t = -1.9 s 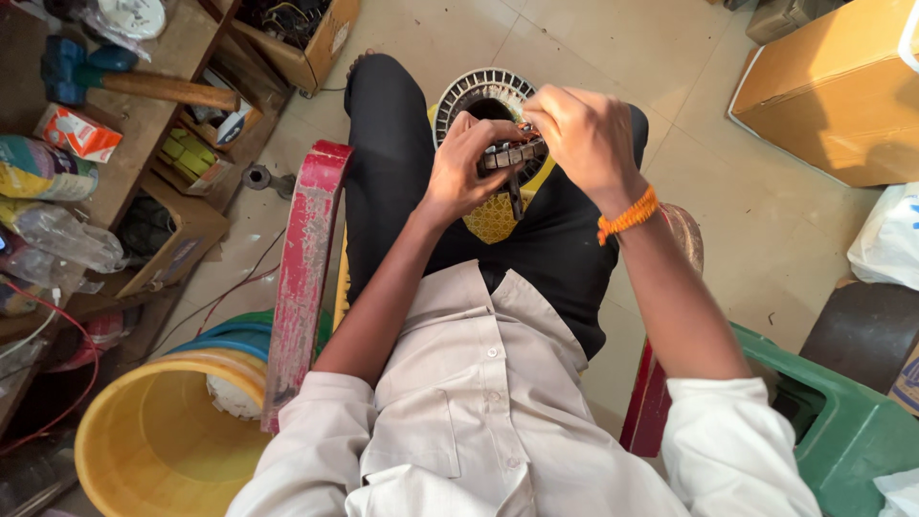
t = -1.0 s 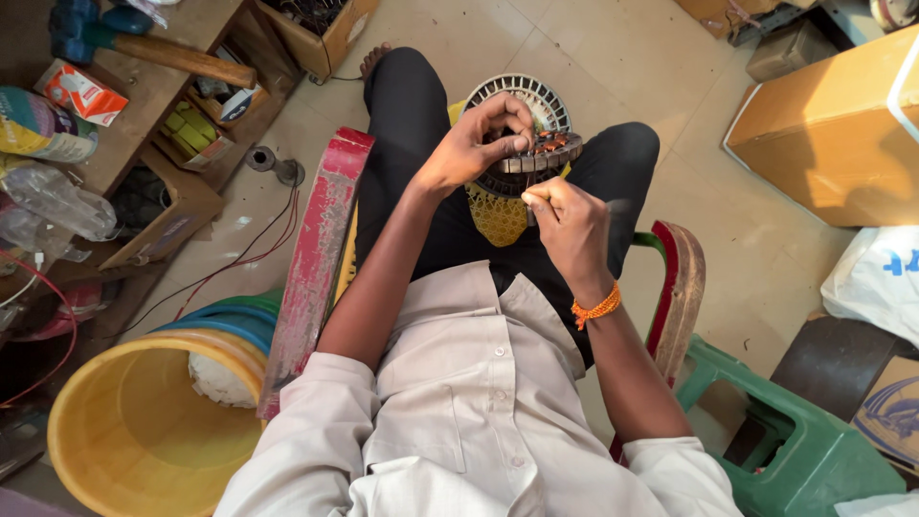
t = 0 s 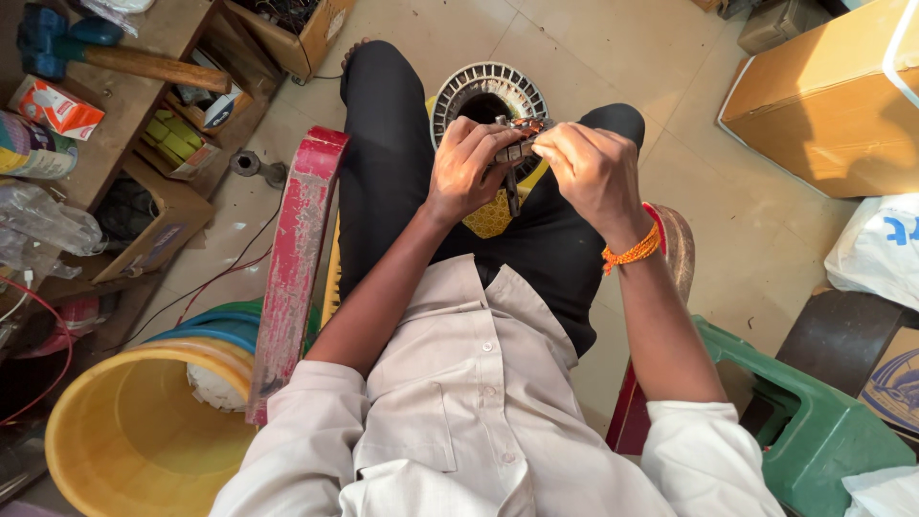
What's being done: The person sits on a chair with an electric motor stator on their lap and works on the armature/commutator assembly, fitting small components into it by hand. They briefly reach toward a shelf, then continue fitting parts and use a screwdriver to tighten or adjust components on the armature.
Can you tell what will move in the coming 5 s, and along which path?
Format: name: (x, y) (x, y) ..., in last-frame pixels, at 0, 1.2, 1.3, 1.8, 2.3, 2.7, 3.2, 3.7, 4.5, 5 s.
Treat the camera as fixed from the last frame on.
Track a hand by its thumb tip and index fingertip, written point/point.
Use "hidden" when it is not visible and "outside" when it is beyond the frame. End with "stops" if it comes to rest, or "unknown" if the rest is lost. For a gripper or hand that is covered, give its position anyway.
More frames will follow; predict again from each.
thin copper wire: (533, 141) (517, 165) (514, 178) (538, 171) (519, 121) (510, 105) (518, 172) (553, 160) (513, 112) (523, 160)
left hand: (506, 161)/(516, 131) (514, 132)/(520, 107) (509, 136)/(518, 109) (518, 161)/(517, 127) (510, 162)/(504, 137) (507, 144)/(478, 51) (513, 135)/(520, 108) (512, 162)/(513, 130) (507, 129)/(487, 65) (515, 134)/(517, 121)
right hand: (539, 146)/(549, 146) (522, 170)/(535, 170) (516, 181)/(526, 183) (548, 178)/(546, 173) (530, 116)/(535, 114) (511, 92)/(521, 91) (527, 179)/(534, 180) (564, 164)/(566, 164) (517, 101)/(523, 96) (530, 162)/(539, 164)

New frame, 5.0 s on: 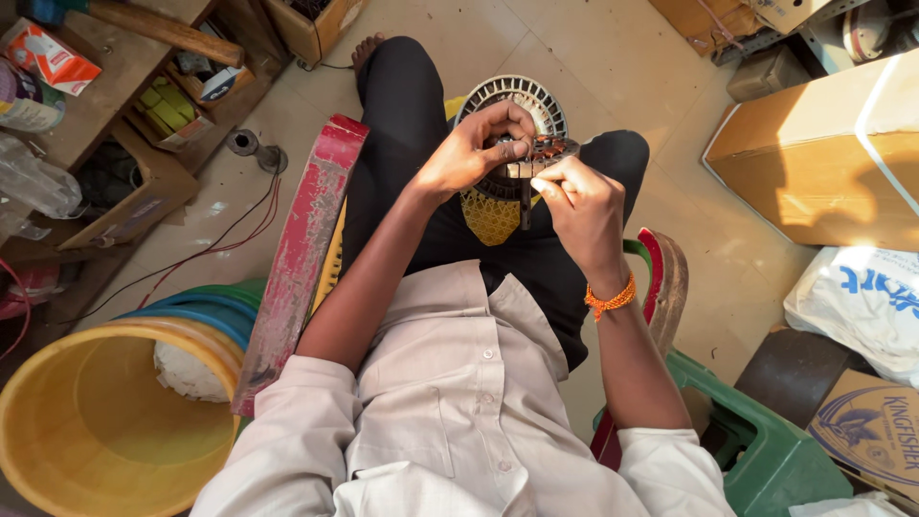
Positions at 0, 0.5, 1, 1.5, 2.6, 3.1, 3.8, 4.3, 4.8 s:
thin copper wire: (533, 174) (554, 202) (556, 187) (545, 132) (545, 208) (565, 161) (530, 152) (542, 204) (567, 177)
left hand: (527, 148)/(530, 136) (538, 193)/(544, 142) (522, 177)/(530, 147) (522, 176)/(529, 148) (534, 180)/(541, 143) (513, 174)/(527, 150) (527, 150)/(530, 110) (538, 193)/(545, 144) (530, 177)/(531, 144)
right hand: (539, 177)/(548, 180) (553, 201)/(559, 201) (569, 192)/(571, 194) (557, 120)/(557, 123) (549, 207)/(555, 210) (577, 160)/(582, 163) (537, 148)/(544, 150) (545, 206)/(553, 211) (577, 178)/(580, 177)

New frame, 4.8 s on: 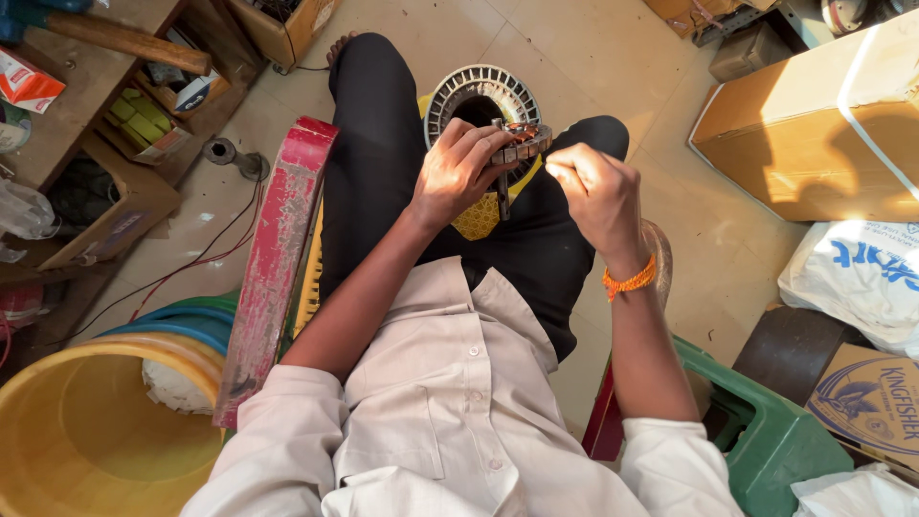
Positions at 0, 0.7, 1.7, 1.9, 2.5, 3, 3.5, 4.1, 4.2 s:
thin copper wire: (544, 162) (504, 105) (510, 198) (551, 168) (505, 104) (510, 161) (526, 181) (524, 133) (524, 124)
left hand: (508, 165)/(506, 131) (481, 121)/(476, 70) (507, 173)/(511, 133) (494, 170)/(505, 137) (498, 157)/(491, 101) (506, 144)/(508, 130) (506, 170)/(510, 134) (494, 169)/(503, 140) (493, 172)/(501, 142)
right hand: (555, 162)/(557, 161) (504, 94)/(513, 90) (515, 196)/(521, 194) (559, 167)/(562, 170) (506, 97)/(516, 96) (516, 160)/(523, 164) (533, 182)/(536, 184) (533, 128)/(543, 133) (530, 115)/(541, 120)

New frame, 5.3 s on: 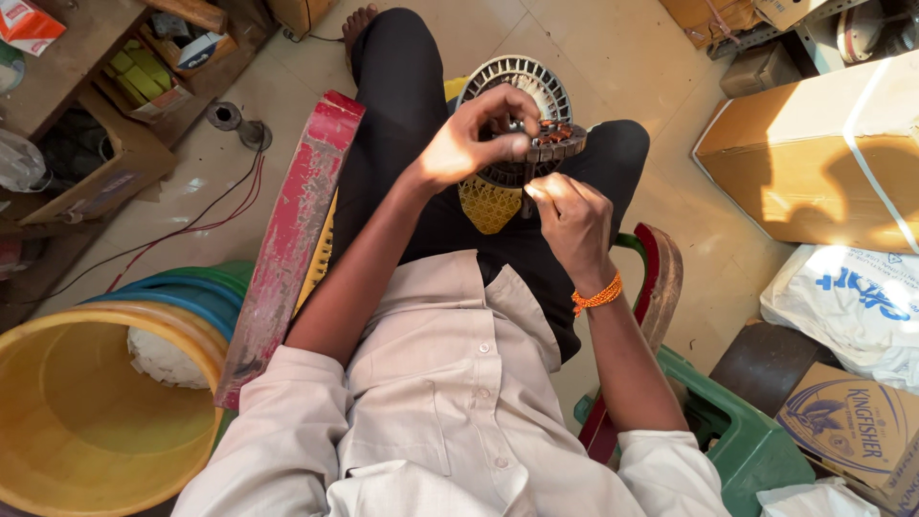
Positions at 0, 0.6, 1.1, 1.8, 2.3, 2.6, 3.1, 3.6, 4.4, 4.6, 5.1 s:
thin copper wire: (528, 180) (558, 157) (531, 113) (537, 181) (571, 201) (573, 152) (537, 111) (534, 180) (554, 146) (546, 128) (536, 115)
left hand: (531, 142)/(537, 114) (526, 166)/(536, 137) (528, 166)/(536, 133) (538, 136)/(540, 122) (535, 168)/(546, 133) (525, 166)/(536, 135) (526, 123)/(509, 58) (539, 142)/(542, 127) (517, 165)/(533, 136) (518, 166)/(532, 139) (521, 136)/(512, 55)
right hand: (539, 187)/(542, 190) (568, 155)/(578, 161) (534, 104)/(551, 103) (543, 187)/(549, 187) (576, 200)/(578, 201) (586, 154)/(591, 154) (540, 99)/(549, 96) (538, 184)/(551, 187) (568, 150)/(566, 151) (556, 121)/(558, 120) (536, 114)/(547, 118)

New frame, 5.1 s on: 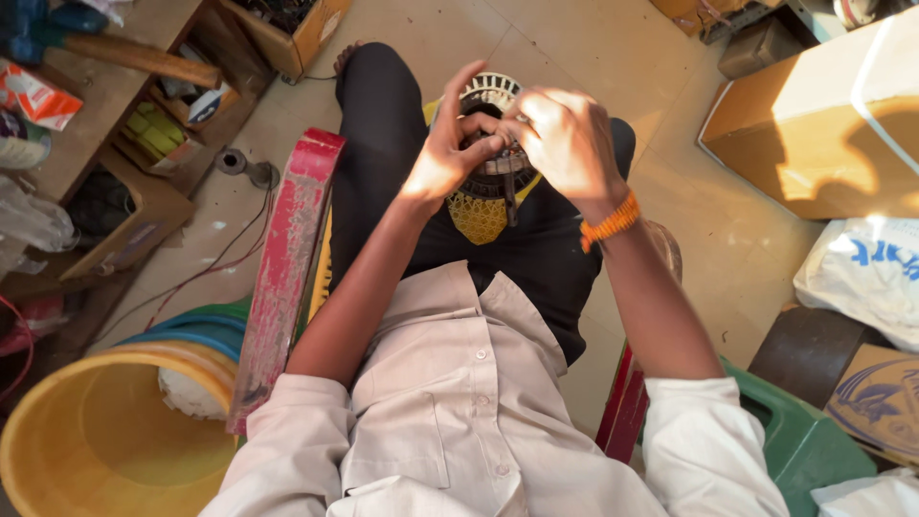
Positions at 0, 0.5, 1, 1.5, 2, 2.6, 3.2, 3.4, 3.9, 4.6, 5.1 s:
thin copper wire: (508, 122) (512, 191) (541, 192) (536, 135) (516, 120) (515, 169) (547, 193) (550, 169) (530, 131) (542, 143) (513, 110)
left hand: (499, 144)/(482, 68) (511, 143)/(516, 127) (508, 169)/(513, 138) (510, 174)/(521, 142) (509, 119)/(490, 61) (515, 145)/(536, 103) (510, 170)/(516, 136) (505, 171)/(511, 142) (506, 171)/(509, 142) (514, 169)/(511, 139) (504, 132)/(487, 67)
right hand: (508, 121)/(520, 123) (516, 196)/(520, 197) (548, 191)/(551, 191) (549, 132)/(552, 133) (519, 111)/(527, 104) (524, 173)/(531, 175) (551, 192)/(553, 193) (563, 168)/(565, 171) (534, 126)/(545, 129) (551, 143)/(563, 140) (515, 104)/(531, 103)

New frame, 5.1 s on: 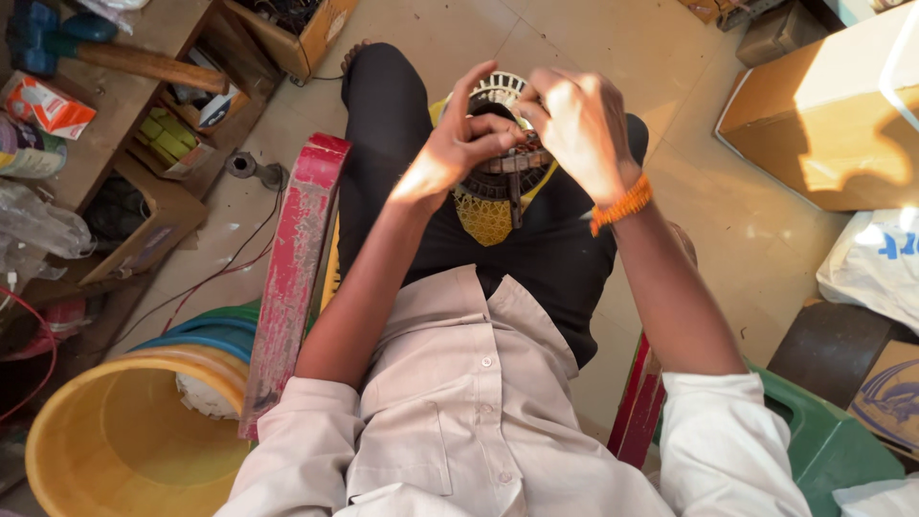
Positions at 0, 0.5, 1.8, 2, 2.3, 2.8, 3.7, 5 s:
thin copper wire: (518, 111) (517, 187) (520, 131) (528, 172) (525, 195) (518, 200) (490, 167) (557, 121)
left hand: (510, 133)/(492, 66) (521, 146)/(525, 131) (511, 143)/(496, 78) (520, 148)/(523, 124) (524, 145)/(526, 130) (517, 179)/(521, 141) (535, 168)/(546, 128) (520, 171)/(525, 137)
right hand: (520, 104)/(537, 102) (526, 189)/(529, 190) (522, 126)/(531, 124) (537, 172)/(547, 170) (530, 201)/(535, 202) (528, 213)/(527, 209) (496, 180)/(492, 167) (559, 120)/(558, 119)

